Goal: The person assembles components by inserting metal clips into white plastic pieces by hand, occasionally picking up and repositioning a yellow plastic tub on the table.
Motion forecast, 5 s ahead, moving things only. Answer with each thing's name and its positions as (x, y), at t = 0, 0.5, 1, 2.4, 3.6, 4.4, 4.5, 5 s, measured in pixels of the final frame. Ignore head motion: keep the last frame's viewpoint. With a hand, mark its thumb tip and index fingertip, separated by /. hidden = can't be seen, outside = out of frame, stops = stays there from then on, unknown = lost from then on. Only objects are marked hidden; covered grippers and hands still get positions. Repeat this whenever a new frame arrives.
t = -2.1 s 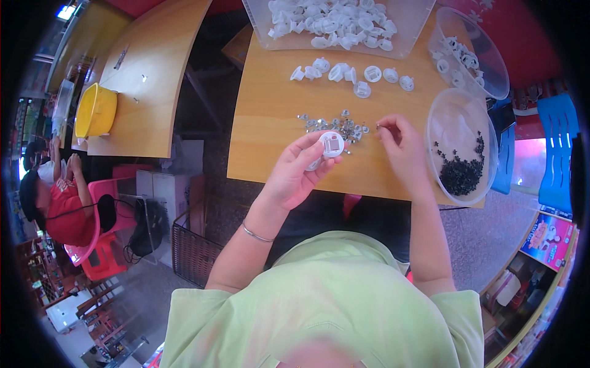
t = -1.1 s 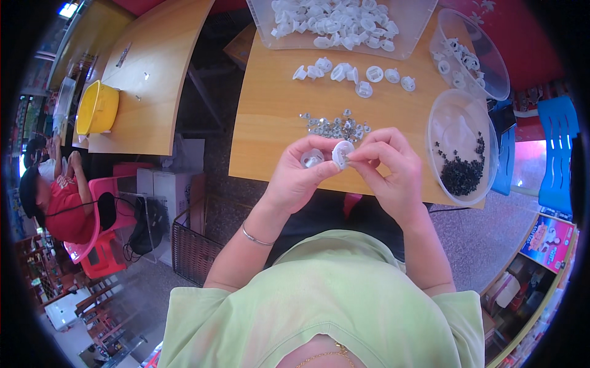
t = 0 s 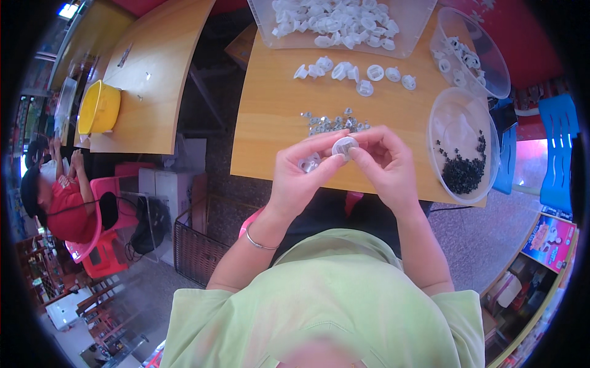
white plastic cap: (301, 72) (301, 72) (301, 72) (301, 72) (300, 85) (320, 130) (323, 134) (334, 143)
small metal clip: hidden hidden hidden hidden (381, 129) (373, 122) (359, 129) (339, 146)
left hand: (344, 159)/(346, 134) (338, 154)/(344, 133) (340, 155)/(346, 140) (87, 100)/(89, 101) (295, 80)/(298, 73) (301, 123)/(317, 113) (304, 126)/(318, 115) (318, 143)/(324, 128)
right hand: (355, 149)/(356, 137) (359, 150)/(364, 147) (357, 155)/(365, 151) (399, 131)/(400, 127) (389, 128)/(389, 123) (381, 127)/(379, 110) (369, 132)/(369, 115) (346, 148)/(350, 143)

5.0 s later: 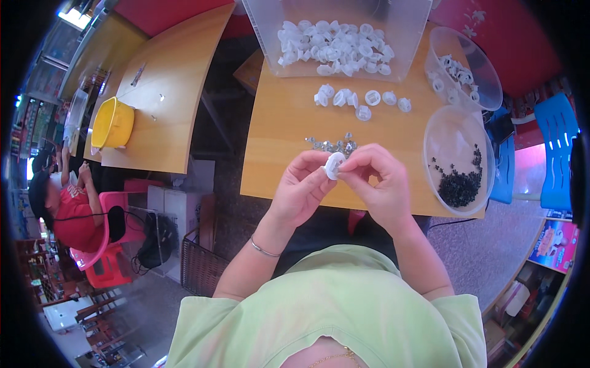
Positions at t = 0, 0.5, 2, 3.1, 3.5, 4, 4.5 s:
white plastic cap: (335, 166) (335, 174) (345, 162) (344, 165) (312, 180) (306, 147) (299, 117)
small metal clip: hidden hidden hidden hidden hidden (359, 154) (379, 152)
left hand: (320, 165)/(326, 152) (324, 171)/(324, 164) (340, 168)/(341, 153) (338, 171)/(340, 159) (304, 172)/(313, 169) (326, 105)/(315, 96) (322, 116)/(322, 106)
right hand: (345, 170)/(349, 165) (346, 177)/(348, 172) (355, 167)/(357, 154) (352, 170)/(358, 164) (354, 165)/(356, 161) (364, 158)/(368, 149) (383, 155)/(384, 151)

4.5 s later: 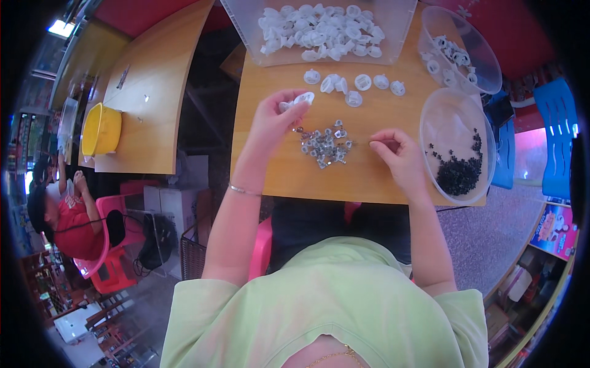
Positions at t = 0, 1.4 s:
white plastic cap: (285, 107) (313, 180)
white plastic cap: (303, 98) (321, 169)
small metal clip: (372, 140) (334, 165)
left hand: (309, 104)/(308, 94) (311, 163)/(323, 156)
right hand: (376, 143)/(377, 138) (339, 167)/(344, 155)

